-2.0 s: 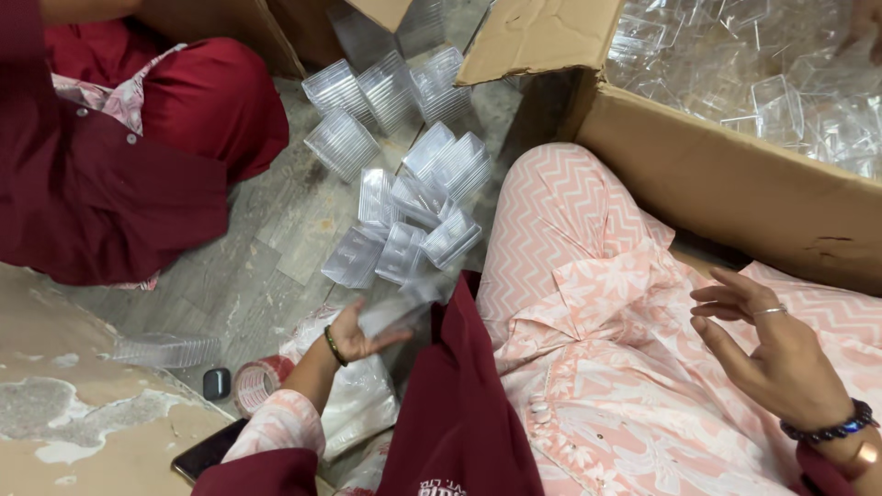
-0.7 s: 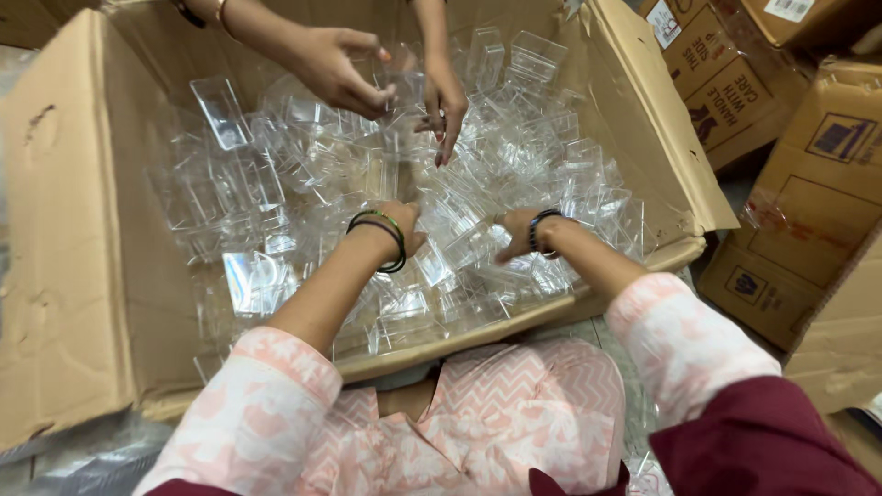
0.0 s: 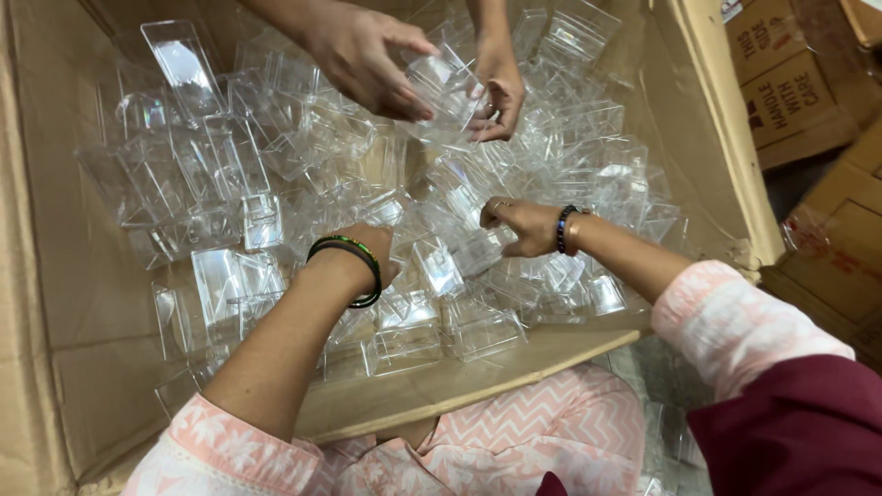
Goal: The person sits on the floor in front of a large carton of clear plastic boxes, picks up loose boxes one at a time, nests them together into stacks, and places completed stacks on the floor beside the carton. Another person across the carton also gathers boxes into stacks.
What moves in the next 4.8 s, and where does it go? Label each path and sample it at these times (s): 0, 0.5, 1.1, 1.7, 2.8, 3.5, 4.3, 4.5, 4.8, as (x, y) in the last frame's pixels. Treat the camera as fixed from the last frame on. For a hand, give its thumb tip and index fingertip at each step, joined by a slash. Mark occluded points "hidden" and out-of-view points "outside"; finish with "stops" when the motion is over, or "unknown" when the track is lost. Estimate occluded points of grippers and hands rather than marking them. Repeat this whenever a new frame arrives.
stack of nested clear plastic boxes: (391, 209) (392, 206) (524, 382) (437, 456) (467, 223) (447, 209) (479, 243) (466, 232) (477, 245)
clear plastic box: hidden hidden hidden hidden (616, 173) (621, 194) (581, 222) (582, 244) (511, 268)
left hand: (393, 268)/(379, 244) (409, 251)/(397, 225) (539, 389)/(514, 314) (386, 446)/(430, 377) (493, 199)/(470, 187) (475, 198)/(427, 181) (471, 193)/(480, 194) (422, 176)/(483, 195) (452, 220)/(484, 206)
right hand: (505, 257)/(484, 225) (494, 249)/(491, 210) (564, 422)/(564, 328) (616, 486)/(611, 377) (580, 198)/(613, 185) (603, 209)/(595, 201) (594, 210)/(569, 217) (596, 253)/(574, 247) (528, 263)/(513, 264)

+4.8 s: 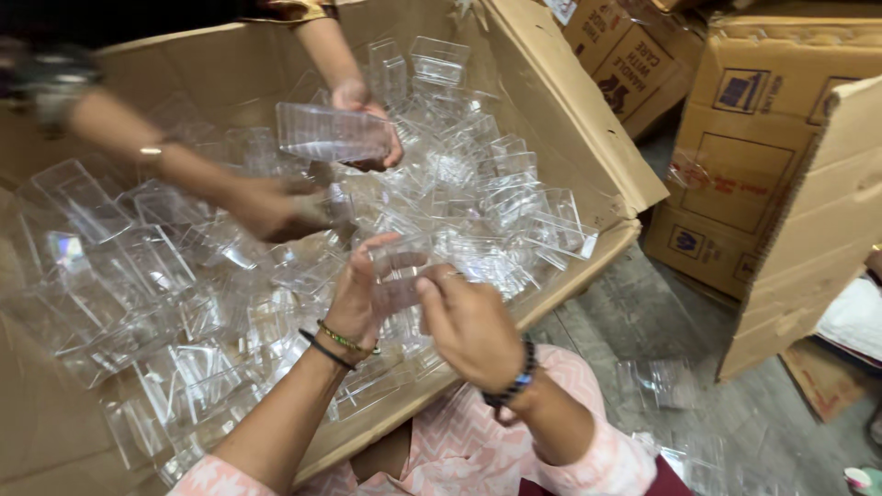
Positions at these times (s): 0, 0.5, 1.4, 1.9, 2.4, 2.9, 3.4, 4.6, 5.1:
stack of nested clear plastic boxes: (394, 276) (375, 259) (375, 240) (375, 247) (375, 237) (377, 233) (407, 254) (375, 420) outside
clear plastic box: hidden hidden hidden hidden (470, 265) (486, 206) (450, 238) hidden hidden
clear plastic box: hidden hidden hidden hidden hidden hidden hidden (489, 277) (464, 448)
left hand: (358, 262)/(396, 240) (362, 231)/(364, 220) (361, 210)/(371, 208) (370, 208)/(380, 206) (373, 202)/(374, 199) (371, 198)/(369, 197) (412, 230)/(383, 224) (309, 377)/(404, 332) outside/(409, 422)
right hand: (427, 279)/(423, 283) (456, 202)/(457, 174) (471, 197)/(468, 164) (495, 253)/(474, 205) (500, 288)/(487, 252) (487, 223)/(490, 176) (450, 243)/(462, 204) (515, 276)/(520, 258) (492, 439)/(498, 423)

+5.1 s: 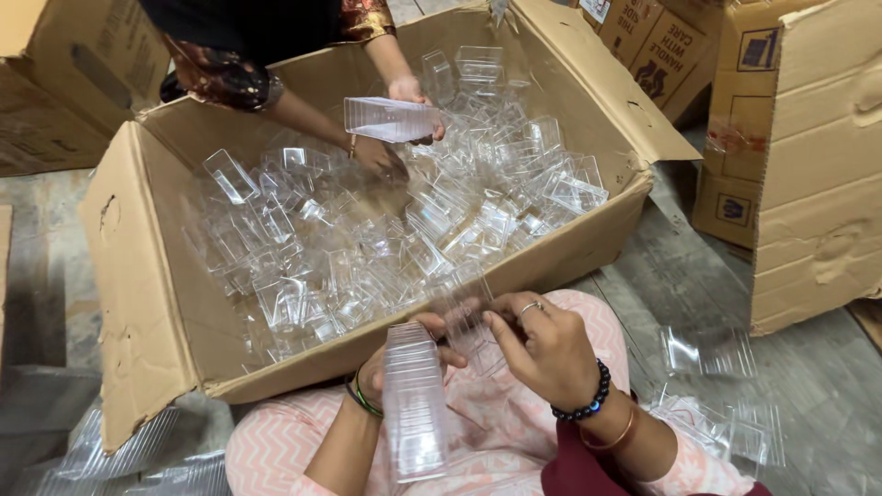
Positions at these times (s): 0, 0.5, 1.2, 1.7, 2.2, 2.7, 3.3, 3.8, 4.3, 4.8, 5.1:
stack of nested clear plastic boxes: (415, 400) (366, 399) (441, 403) (435, 406) (455, 391) (422, 246) (426, 268) (412, 282) (366, 280) (367, 261) (368, 254)
clear plastic box: (471, 324) (611, 273) (503, 325) (491, 328) (658, 320) hidden hidden hidden hidden hidden hidden
clear plastic box: hidden hidden hidden hidden hidden hidden hidden hidden (565, 159) (522, 181) (548, 181)
left hand: (373, 381)/(437, 324) (373, 349)/(421, 330) (411, 375)/(469, 333) (421, 376)/(463, 344) (423, 364)/(465, 337) (377, 227)/(413, 219) (381, 251)/(415, 243) (365, 267)/(392, 248) (312, 273)/(351, 258) (312, 258)/(357, 237) (321, 252)/(349, 232)
right hand: (494, 318)/(499, 307) (632, 285)/(643, 282) (537, 334)/(544, 334) (511, 334)/(523, 329) (670, 319)/(685, 312) (579, 209)/(564, 171) (585, 207)/(558, 172) (531, 166)/(514, 131) (579, 168)/(571, 116) (531, 198)/(549, 154) (548, 196)/(563, 140)

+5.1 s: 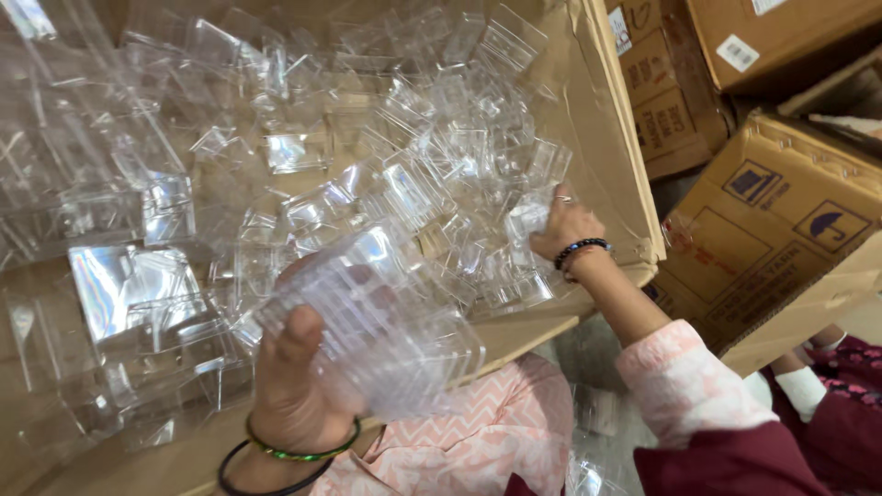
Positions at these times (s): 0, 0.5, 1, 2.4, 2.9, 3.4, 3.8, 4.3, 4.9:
stack of nested clear plastic boxes: (375, 324) (377, 296) (379, 305) (409, 392) (350, 418) outside outside outside outside
clear plastic box: (531, 220) (536, 187) hidden hidden hidden hidden hidden hidden hidden
left hand: (305, 316)/(330, 257) (323, 291)/(337, 241) (315, 291)/(344, 244) (403, 369)/(355, 326) (365, 403)/(342, 348) outside/(406, 458) outside/(386, 456) (353, 466)/(366, 420) (381, 472)/(382, 425)
right hand: (527, 238)/(561, 184) (538, 209)/(556, 168) (528, 248)/(497, 217) (465, 402)/(443, 318) (368, 458)/(355, 396) (528, 480)/(503, 413) outside/(409, 436) (478, 483)/(452, 458) outside/(470, 471)

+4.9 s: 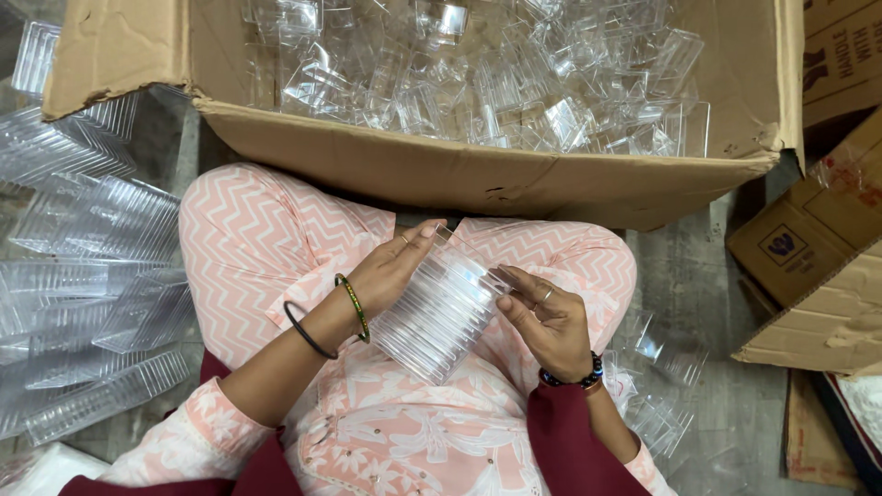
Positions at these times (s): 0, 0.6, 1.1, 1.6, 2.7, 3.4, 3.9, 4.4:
stack of nested clear plastic boxes: (437, 310) (440, 307) (415, 283) (403, 249) (427, 329) (288, 321) (281, 310) (197, 302)
left hand: (428, 234)/(441, 225) (423, 229)/(434, 230) (406, 231)/(414, 201) (392, 217)/(388, 167) (400, 358)/(377, 310) (299, 307)/(354, 297) (303, 303)/(337, 296) (205, 270)/(278, 233)
right hand: (502, 302)/(502, 269) (485, 322)/(506, 262) (517, 274)/(532, 212) (682, 108)/(683, 110) (590, 313)/(593, 282) (481, 331)/(478, 313) (433, 320)/(428, 304) (450, 305)/(444, 289)

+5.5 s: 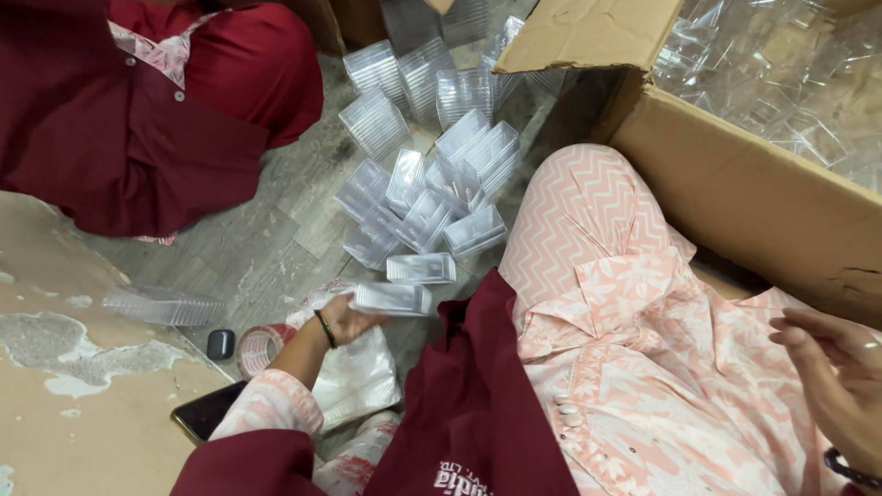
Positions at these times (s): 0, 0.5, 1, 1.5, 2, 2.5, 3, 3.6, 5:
stack of nested clear plastic boxes: (391, 299) (368, 301) hidden hidden hidden hidden hidden hidden hidden
small stack of clear plastic boxes: hidden hidden hidden hidden (788, 111) (813, 121) (877, 153) (783, 77) (807, 39)
left hand: (358, 286)/(388, 308) (309, 258)/(302, 252) (686, 106)/(675, 85) (646, 171)/(639, 140) (797, 107)/(780, 90) (816, 155)/(840, 114) (869, 108)/outside (781, 28)/(778, 11) outside
right hand: (794, 335)/(791, 326) (846, 333)/(847, 315) (849, 301)/(852, 277) (714, 177)/(709, 149) (856, 197)/(880, 197) outside (836, 198)/outside outside (862, 201)/outside

